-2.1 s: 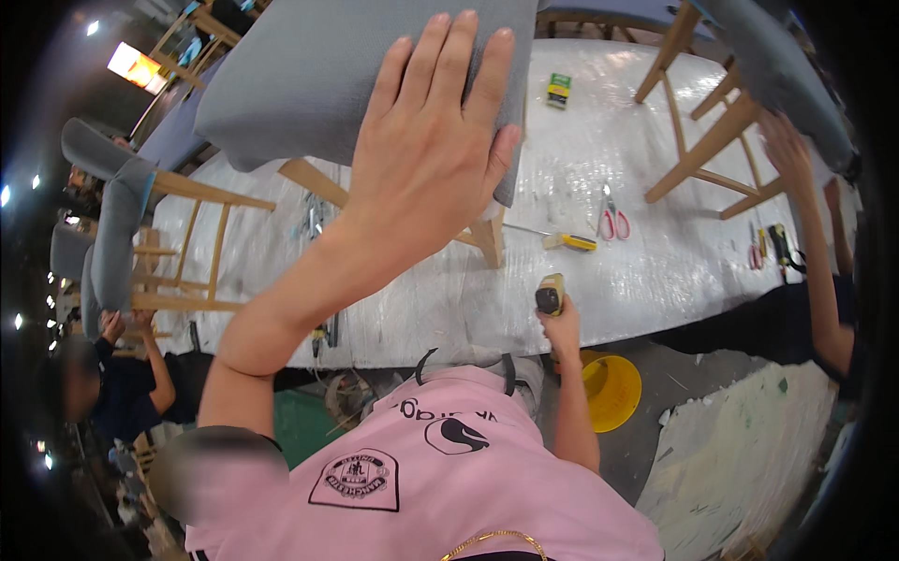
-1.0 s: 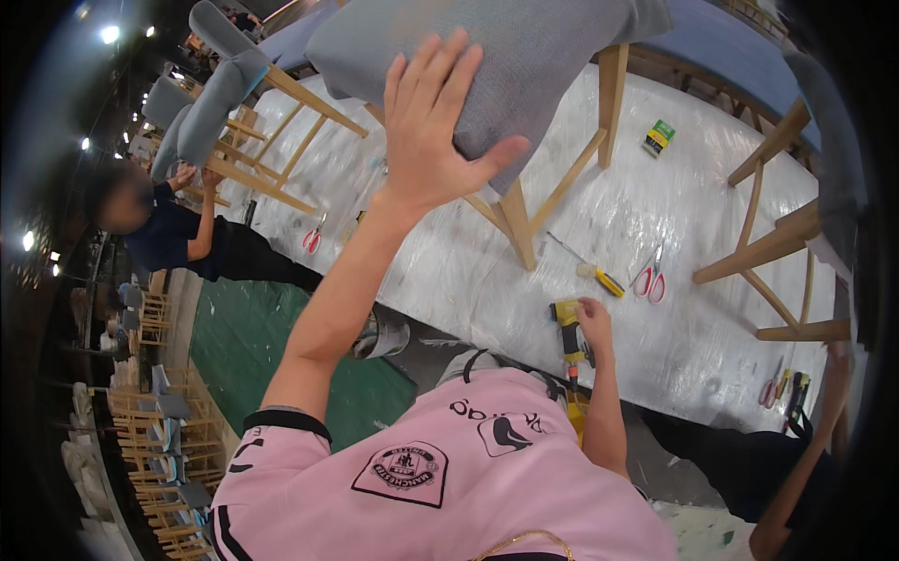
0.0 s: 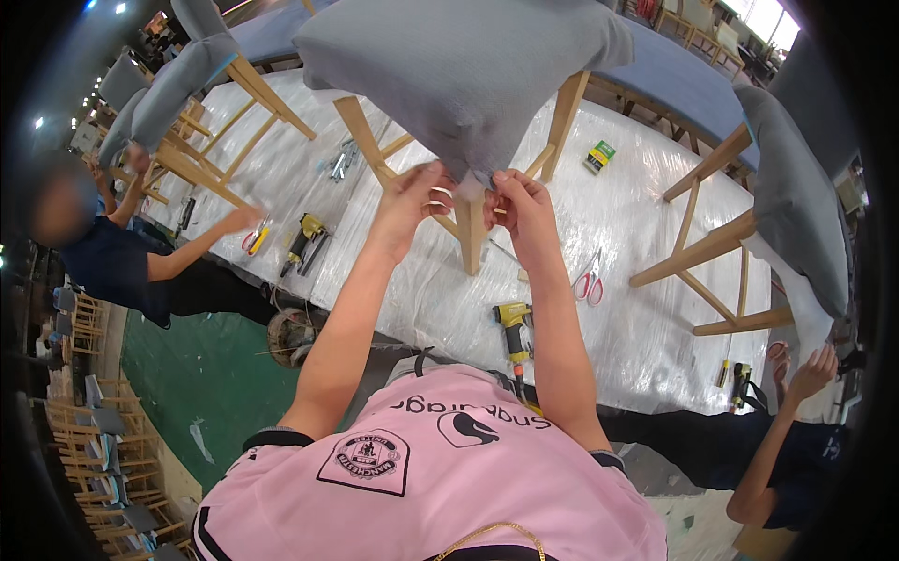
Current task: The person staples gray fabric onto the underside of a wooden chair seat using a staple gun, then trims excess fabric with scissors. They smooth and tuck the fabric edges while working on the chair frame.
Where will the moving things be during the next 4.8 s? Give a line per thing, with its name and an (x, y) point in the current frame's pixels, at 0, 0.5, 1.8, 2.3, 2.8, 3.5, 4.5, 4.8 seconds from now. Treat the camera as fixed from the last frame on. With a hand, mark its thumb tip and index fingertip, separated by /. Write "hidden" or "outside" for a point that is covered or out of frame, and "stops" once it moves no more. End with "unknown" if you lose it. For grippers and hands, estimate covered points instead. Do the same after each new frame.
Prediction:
wooden chair with gray fabric cover: (464, 91) (472, 75) (470, 60) (482, 52) (494, 40) (482, 47) (444, 48) (474, 56)
left hand: (441, 165)/(451, 171) (441, 135)/(428, 158) (447, 171)/(450, 179) (369, 162)/(343, 134) (386, 138)/(385, 131) (434, 137)/(430, 122) (454, 135)/(440, 114) (444, 122)/(445, 105)
right hand: (498, 173)/(493, 191) (510, 138)/(511, 157) (535, 325)/(543, 316) (514, 220)/(530, 179) (464, 155)/(471, 138) (474, 161)/(475, 136) (495, 134)/(505, 119) (504, 129)/(508, 104)

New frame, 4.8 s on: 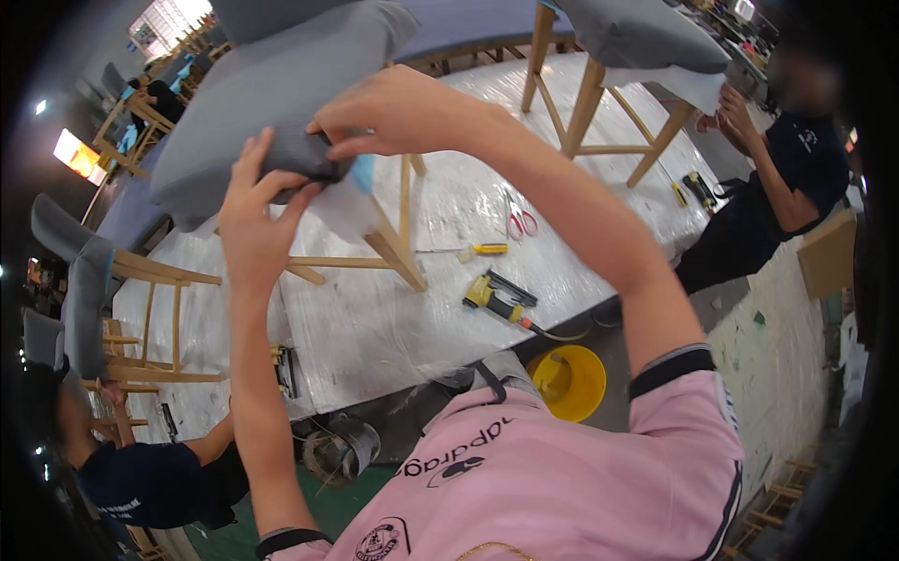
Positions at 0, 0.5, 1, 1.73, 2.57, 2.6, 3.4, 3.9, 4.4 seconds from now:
wooden chair with gray fabric cover: (288, 119) (276, 131) (276, 131) (266, 126) (227, 145) (239, 134) (279, 143) (259, 153) (272, 169)
red and white scissors: (517, 217) (517, 217) (511, 224) (444, 183) (444, 98) (448, 95) (336, 228) (328, 234) (348, 186)
left hand: (301, 184)/(293, 171) (417, 385)/(414, 379) (445, 360)/(439, 354) (158, 190)/(183, 179) (207, 253)/(223, 236) (218, 238)/(234, 227) (286, 240)/(310, 239) (268, 237)/(279, 252) (246, 234)/(263, 234)
right hand: (348, 155)/(338, 135) (526, 256)/(527, 245) (513, 242)/(523, 222) (438, 184)/(452, 154) (446, 103)/(466, 79) (447, 95)/(465, 72) (341, 209)/(371, 194) (319, 224)/(337, 198) (319, 188)/(330, 164)

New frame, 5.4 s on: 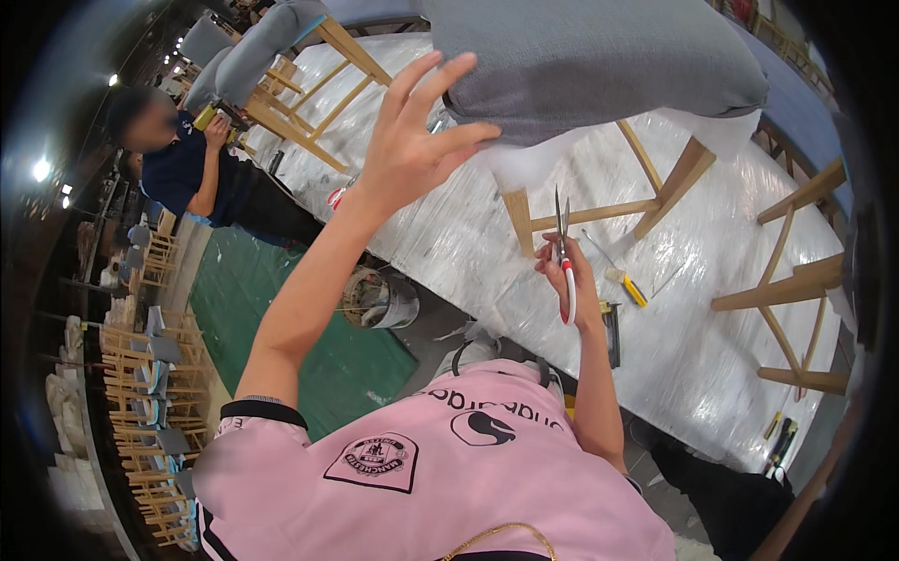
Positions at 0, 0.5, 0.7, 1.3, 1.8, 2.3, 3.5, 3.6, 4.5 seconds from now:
wooden chair with gray fabric cover: (590, 77) (600, 81) (603, 85) (594, 86) (608, 73) (601, 75) (595, 91) (598, 89) (588, 84)
red and white scissors: (565, 259) (578, 268) (571, 271) (536, 210) (567, 244) (550, 225) (526, 212) (532, 210) (553, 213)
left hand: (468, 139)/(491, 120) (480, 91)/(469, 83) (482, 95)/(471, 84) (499, 142)/(482, 114) (497, 110)/(495, 104) (498, 81)/(491, 77) (490, 131)/(514, 104) (491, 131)/(515, 104) (486, 129)/(483, 105)
right hand: (543, 261)/(544, 239) (554, 268)/(557, 247) (542, 278)/(556, 236) (502, 229)/(528, 165) (540, 240)/(559, 200) (520, 232)/(540, 180) (491, 215)/(521, 176) (497, 213)/(528, 178) (524, 216)/(537, 205)

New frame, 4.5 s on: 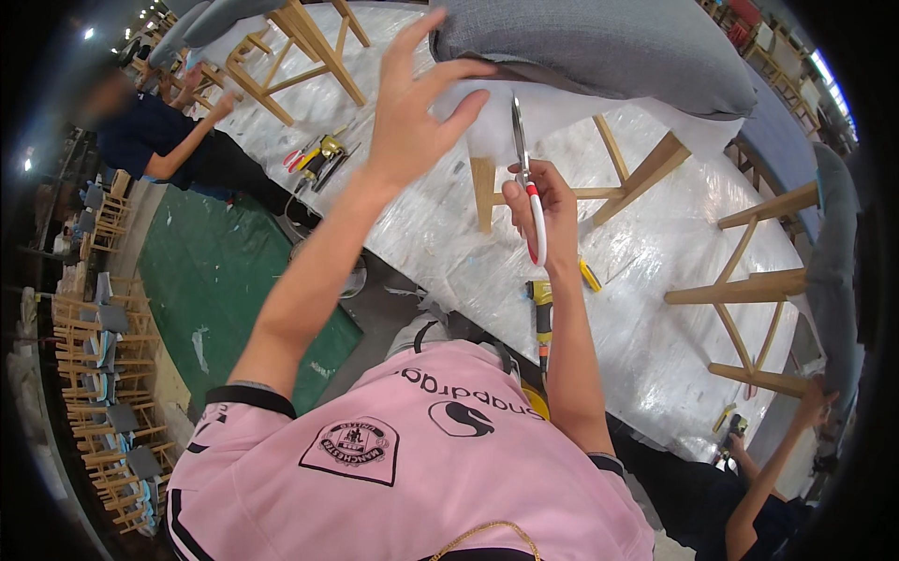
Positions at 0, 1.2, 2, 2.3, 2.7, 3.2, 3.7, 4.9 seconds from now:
red and white scissors: (528, 185) (597, 132) (610, 124) (601, 109) (599, 108) (586, 101) (602, 111) (564, 160)
white and blue padding scrap: (485, 129) (472, 126) (481, 113) (481, 114) (484, 112) (485, 113) (467, 120) (467, 125)
left hand: (475, 90)/(478, 66) (473, 92)/(480, 92) (494, 95)/(492, 95) (501, 96)/(501, 97) (503, 98)/(502, 98) (502, 101)/(502, 98) (484, 113)/(490, 107) (471, 92)/(489, 109)
right hand: (499, 184)/(511, 176) (574, 152)/(596, 149) (584, 154)/(596, 114) (586, 142)/(604, 103) (579, 142)/(595, 100) (572, 143)/(588, 98) (588, 144)/(611, 110) (502, 183)/(578, 157)

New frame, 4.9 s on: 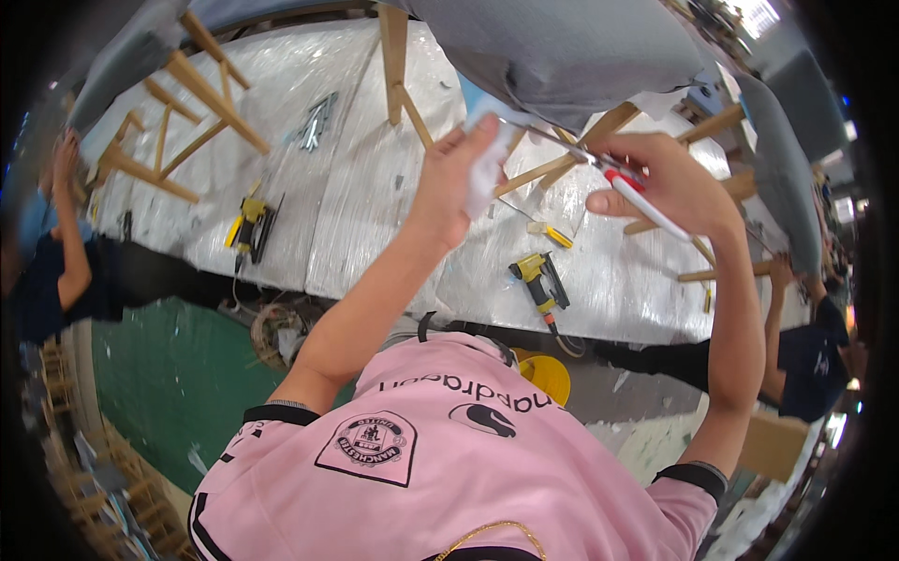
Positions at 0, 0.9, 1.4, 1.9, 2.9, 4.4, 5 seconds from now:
red and white scissors: (611, 174) (599, 241) (590, 235) (591, 197) (439, 242) (469, 174) (464, 185)
white and blue padding scrap: (485, 151) (575, 189) (573, 195) (593, 194) (455, 270) stops
left hand: (490, 117)/(499, 129) (512, 136)/(533, 156) (505, 125)/(508, 141) (513, 137)/(517, 152) (483, 99)/(514, 103) (502, 98)/(504, 119) (489, 103)/(480, 135)
right hand: (584, 214)/(601, 161) (554, 254)/(597, 233) (537, 236)/(587, 238) (532, 198)/(598, 198) (412, 227)/(450, 215) (454, 153)/(478, 152) (446, 162)/(464, 164)

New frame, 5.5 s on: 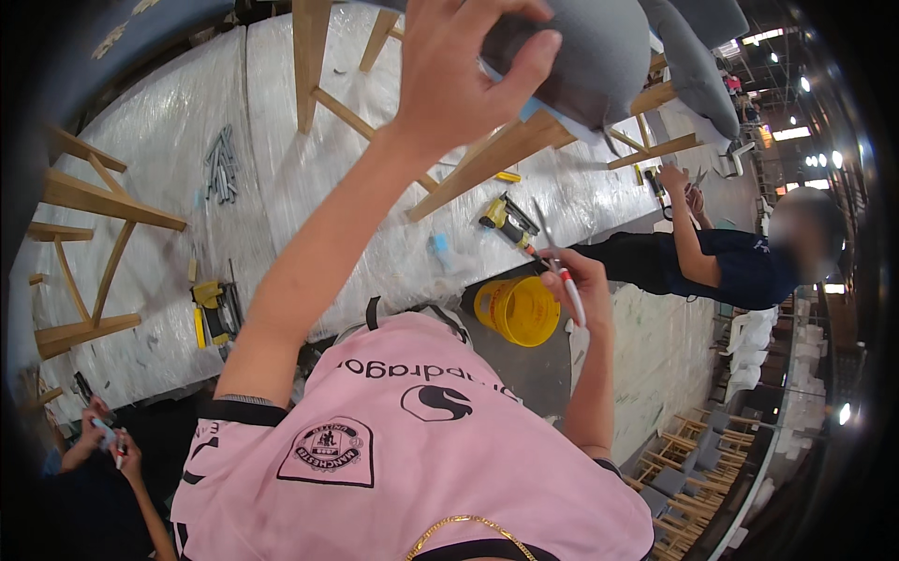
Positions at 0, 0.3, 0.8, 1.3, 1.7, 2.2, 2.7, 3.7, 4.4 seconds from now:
wooden chair with gray fabric cover: (499, 56) (503, 35) (536, 2) outside outside outside outside outside (569, 13)
red and white scissors: (562, 276) (637, 241) (684, 127) (681, 83) (680, 76) (670, 68) (626, 22) (486, 230) (454, 242)
left hand: (546, 40)/(542, 7) (611, 15)/outside outside outside outside outside outside outside outside
right hand: (537, 278)/(541, 257) (621, 249)/(611, 224) (681, 130)/(662, 128) (666, 79)/(660, 88) (660, 76)/(661, 78) (646, 56)/(664, 41) (612, 29)/(641, 12) (476, 225)/(483, 223) (437, 247)/(444, 237)

